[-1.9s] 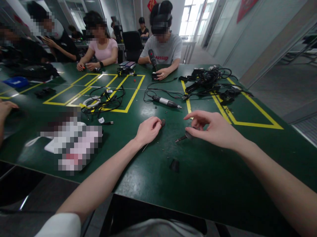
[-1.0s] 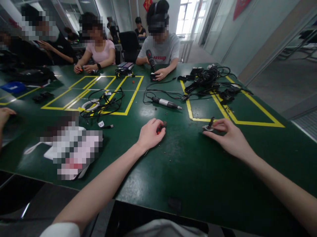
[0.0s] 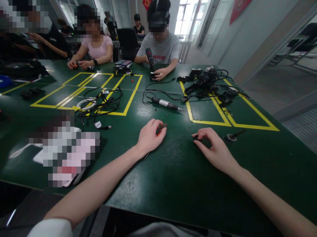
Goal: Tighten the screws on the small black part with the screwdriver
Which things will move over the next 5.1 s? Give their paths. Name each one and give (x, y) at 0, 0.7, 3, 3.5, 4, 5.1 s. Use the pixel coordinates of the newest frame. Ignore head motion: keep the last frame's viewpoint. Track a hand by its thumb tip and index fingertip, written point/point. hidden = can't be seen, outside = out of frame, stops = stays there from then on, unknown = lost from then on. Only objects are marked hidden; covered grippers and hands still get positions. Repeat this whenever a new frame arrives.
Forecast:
black tool with round base and thin stem: (232, 137) (232, 137) hidden hidden hidden (309, 167)
right hand: (196, 142)/(198, 142) (236, 123)/(240, 123) unknown

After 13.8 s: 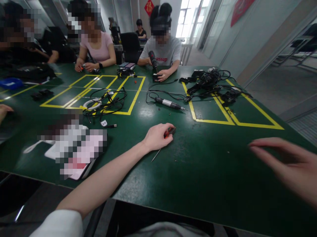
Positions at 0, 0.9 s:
right hand: (254, 144)/(250, 147) (183, 156)/(182, 160)

